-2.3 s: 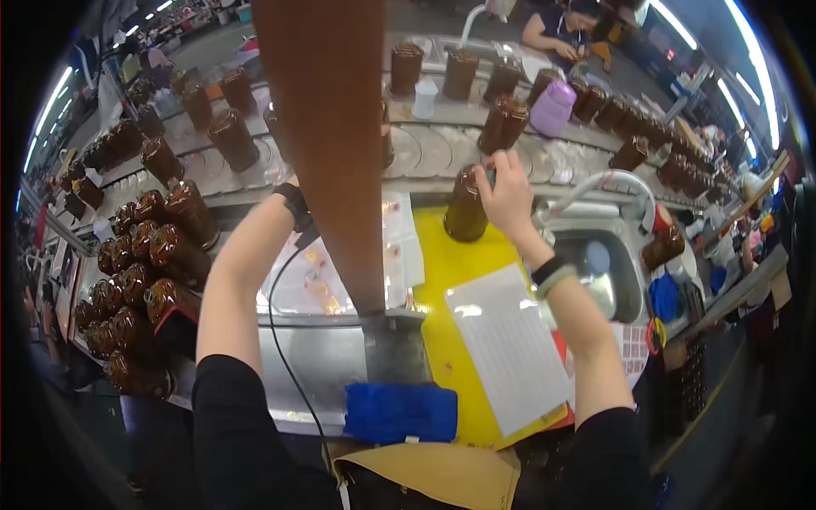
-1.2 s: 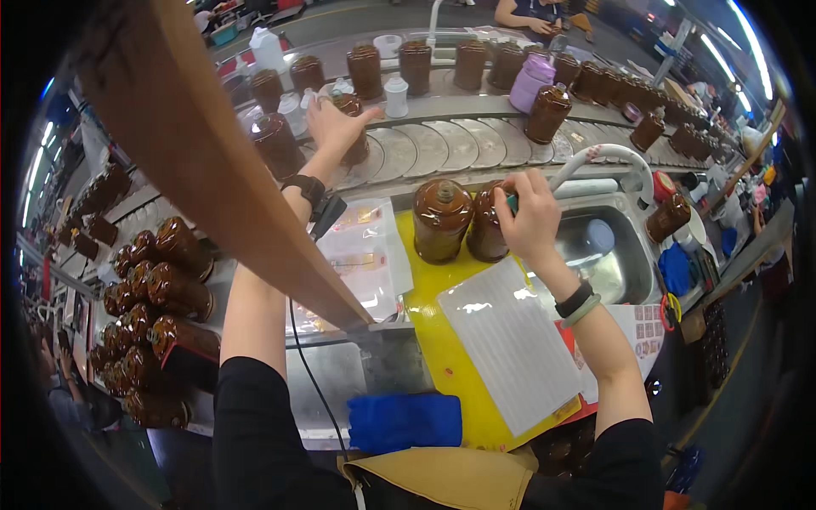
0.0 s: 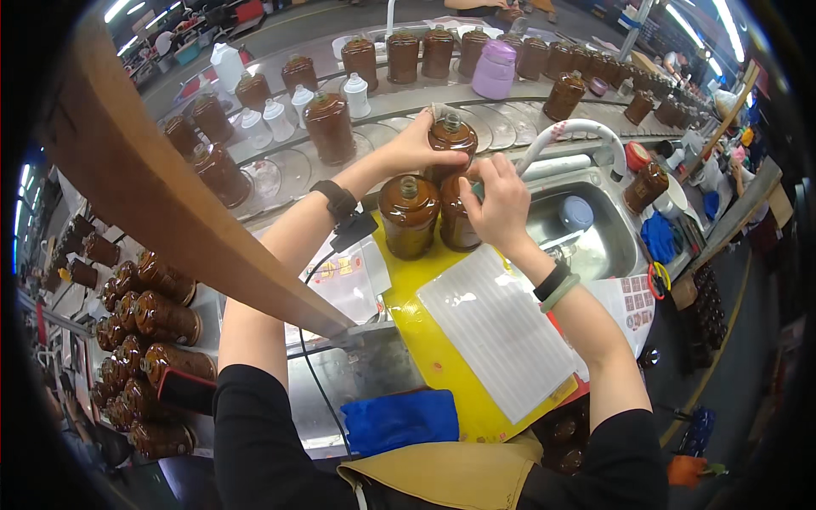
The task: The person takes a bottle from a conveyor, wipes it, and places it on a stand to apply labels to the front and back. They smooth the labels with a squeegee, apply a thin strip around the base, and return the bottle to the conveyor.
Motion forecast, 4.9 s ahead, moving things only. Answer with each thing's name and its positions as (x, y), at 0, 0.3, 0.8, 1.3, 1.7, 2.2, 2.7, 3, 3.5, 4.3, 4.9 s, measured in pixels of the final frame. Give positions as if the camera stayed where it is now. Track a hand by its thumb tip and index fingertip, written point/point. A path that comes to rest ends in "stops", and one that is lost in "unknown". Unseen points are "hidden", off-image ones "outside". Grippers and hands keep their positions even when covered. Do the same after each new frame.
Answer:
brown glass bottle: (329, 129) (329, 129) (367, 117) (188, 277) (287, 436) (389, 441) (380, 408) (385, 402) (383, 403) (382, 406) (393, 423)
black and green squeegee: (477, 190) (477, 188) (475, 189) (476, 178) (477, 220) (446, 448) (427, 426) (438, 422) (437, 428) (446, 431) (461, 383)
gold-lettered decal label: hidden hidden hidden hidden hidden (268, 303) (268, 303) (268, 303) (268, 303) (332, 352) (390, 388)
left hand: (465, 160)/(450, 119) (434, 118)/(409, 77) (380, 126)/(352, 90) (172, 259)/(136, 233) (209, 407)/(256, 363) (385, 412)/(365, 378) (392, 405)/(360, 373) (383, 404)/(356, 370) (388, 422)/(350, 381) (299, 339)/(295, 319) (395, 418)/(357, 384)
right hand: (462, 182)/(475, 175) (464, 182)/(475, 176) (462, 181)/(475, 176) (463, 172)/(474, 166) (440, 229)/(461, 194) (427, 450)/(420, 398) (413, 428)/(408, 372) (417, 427)/(417, 365) (415, 433)/(405, 381) (420, 443)/(411, 386) (437, 379)/(427, 368)

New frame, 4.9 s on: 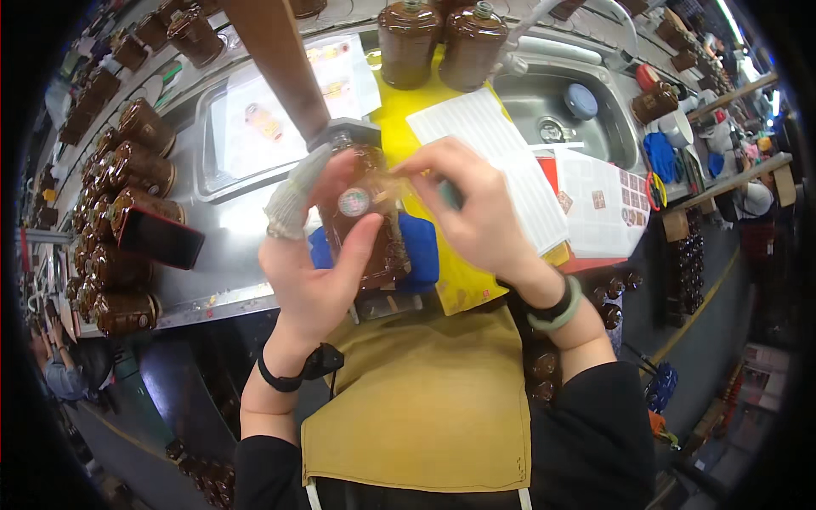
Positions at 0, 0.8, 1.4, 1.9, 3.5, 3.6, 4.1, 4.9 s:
brown glass bottle: (365, 217) (365, 214) (361, 211) (364, 241) (577, 122) (554, 110) (566, 97) (373, 230)
black and green squeegee: (449, 194) (503, 141) (534, 111) (519, 124) hidden hidden hidden hidden
gold-lettered decal label: (366, 195) (537, 123) (491, 126) (462, 151) stops
left hand: (367, 216)/(328, 152) (363, 174)/(331, 147) (389, 214)/(332, 179) (371, 246)/(338, 193) (323, 244)/(295, 199) (317, 246)/(290, 203) (390, 232)/(355, 163) (368, 223)/(343, 193)
right hand: (422, 186)/(412, 168) (535, 121)/(538, 114) (510, 110)/(506, 102) (504, 148)/(517, 120) (538, 110)/(541, 111) (551, 100)/(553, 101) (621, 71)/(623, 73) (387, 217)/(398, 161)

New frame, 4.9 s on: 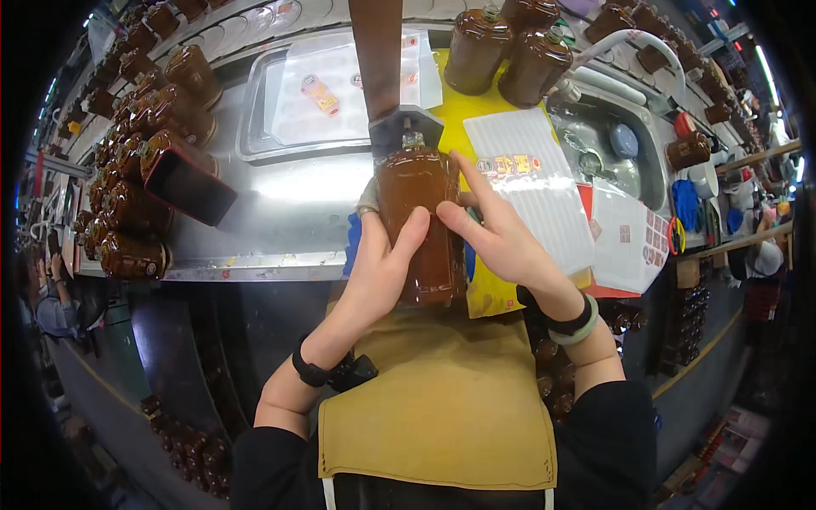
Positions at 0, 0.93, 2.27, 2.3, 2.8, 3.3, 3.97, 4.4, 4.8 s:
brown glass bottle: (421, 221) (410, 197) stops
black and green squeegee: hidden (582, 148) (467, 146) (466, 146) (464, 142) (468, 139) (481, 187) (474, 206) (476, 206)
gold-lettered decal label: (509, 164) (541, 151) (416, 193) stops
left hand: (420, 211)/(394, 179) (441, 247)/(380, 169) (426, 223)/(385, 165) (425, 222)/(384, 165) (428, 227)/(388, 167) (428, 230)/(388, 170) (407, 207)/(376, 159) stops
right hand: (440, 209)/(454, 159) (560, 150)/(570, 153) (416, 141)/(424, 139) (415, 140)/(424, 139) (411, 137)/(423, 139) (416, 134)/(423, 139) (430, 178)/(444, 147) (420, 203)/(448, 152) (425, 202)/(449, 153)

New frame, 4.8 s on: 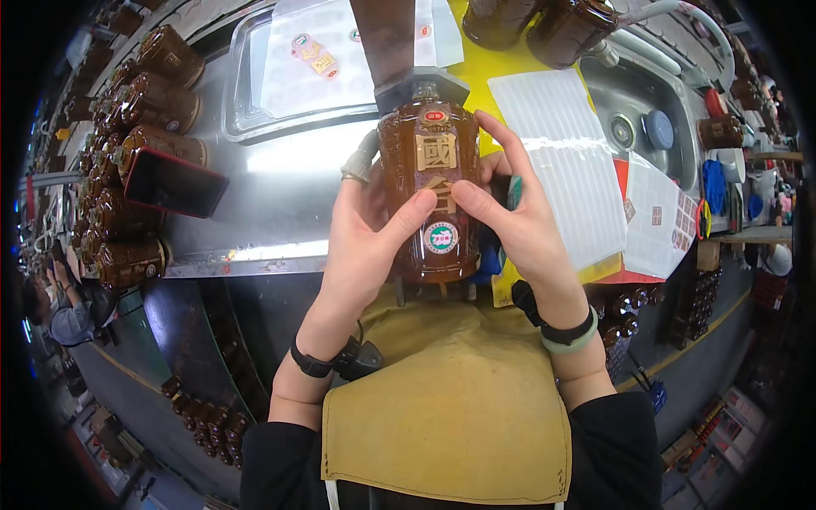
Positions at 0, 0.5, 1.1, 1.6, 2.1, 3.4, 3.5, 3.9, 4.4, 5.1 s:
black and green squeegee: (510, 193) (507, 190) (501, 190) (506, 164) (512, 136) (500, 146) (489, 142) (412, 93) (511, 100) (487, 123)
left hand: (432, 194)/(390, 129) (420, 184)/(391, 130) (430, 189)/(390, 130) (400, 210)/(373, 134) (415, 140)/(406, 102) (418, 143)/(400, 107) (398, 130)/(395, 106) (297, 135)/(349, 110) (349, 127)/(373, 106) (421, 106)/(410, 94)
right hand: (450, 189)/(476, 123) (444, 188)/(475, 124) (497, 173)/(493, 118) (475, 188)/(425, 161) (464, 131)/(470, 105) (449, 146)/(461, 112) (457, 147)/(464, 106) (447, 110)/(393, 58) (512, 95)/(515, 68) (441, 110)/(456, 111)

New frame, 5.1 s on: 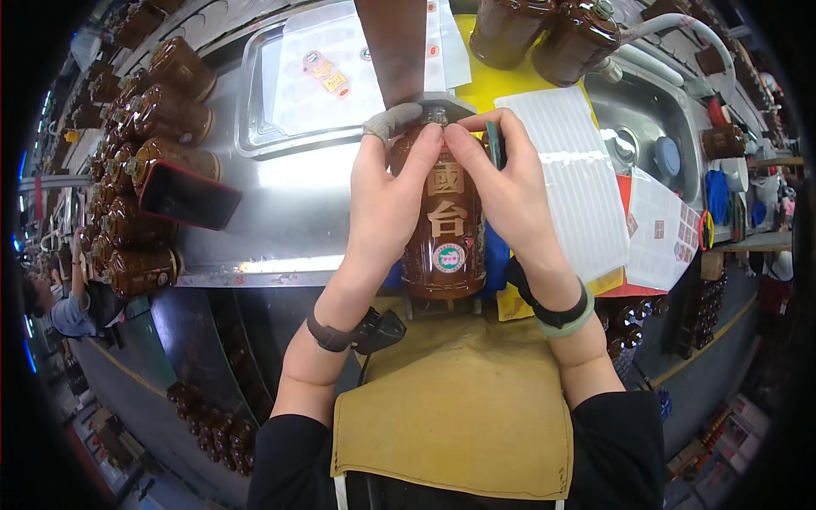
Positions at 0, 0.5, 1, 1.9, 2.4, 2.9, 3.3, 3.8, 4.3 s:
black and green squeegee: (493, 145) (497, 146) (499, 162) (504, 158) (503, 157) (501, 211) (486, 187) (467, 158) (446, 128)
left hand: (430, 130)/(420, 116) (429, 130)/(419, 115) (410, 201)/(414, 139) (412, 170)/(429, 132) (438, 255)/(438, 165) (428, 174)/(439, 131) (311, 146)/(378, 107) (291, 158)/(352, 124) (279, 172)/(353, 130)
right hand: (450, 134)/(464, 134) (453, 134)/(462, 139) (458, 156)/(466, 136) (473, 155)/(466, 137) (484, 149)/(465, 137) (493, 148)/(467, 139) (445, 219)/(419, 208) (404, 247)/(374, 240) (444, 114)/(439, 109)

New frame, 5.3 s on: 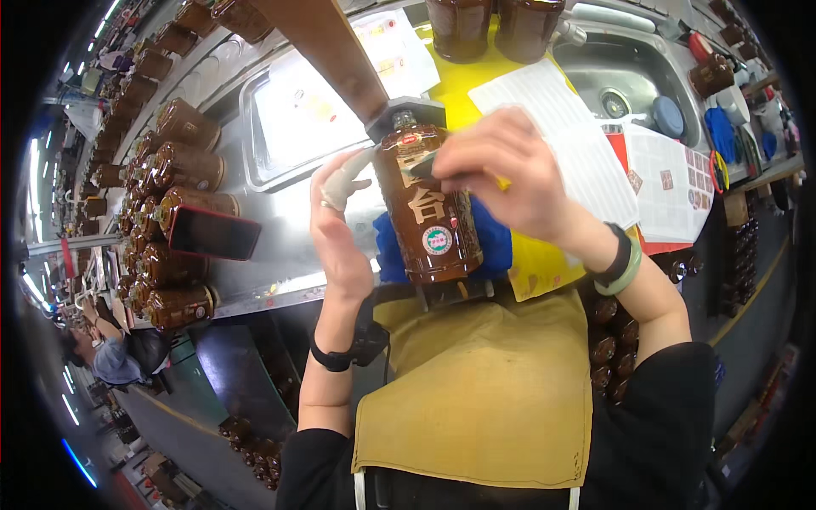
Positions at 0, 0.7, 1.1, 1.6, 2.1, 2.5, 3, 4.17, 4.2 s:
black and green squeegee: (441, 171) (525, 178) (518, 186) (505, 190) (511, 192) (511, 194) (409, 176) (435, 312) (446, 291)
left hand: (312, 223)/(356, 151) (445, 293)/(428, 227) (445, 301)/(439, 226) (444, 307)/(438, 232) (459, 306)/(456, 225) (457, 303)/(454, 219) (442, 335)/(426, 253) (361, 271)/(360, 190) (383, 279)/(373, 190)
right hand: (452, 179)/(446, 169) (532, 171)/(535, 151) (527, 176)/(525, 156) (518, 175)/(517, 152) (521, 172)/(515, 154) (519, 175)/(512, 156) (455, 188)/(431, 178) (464, 289)/(453, 278) (467, 278)/(461, 258)

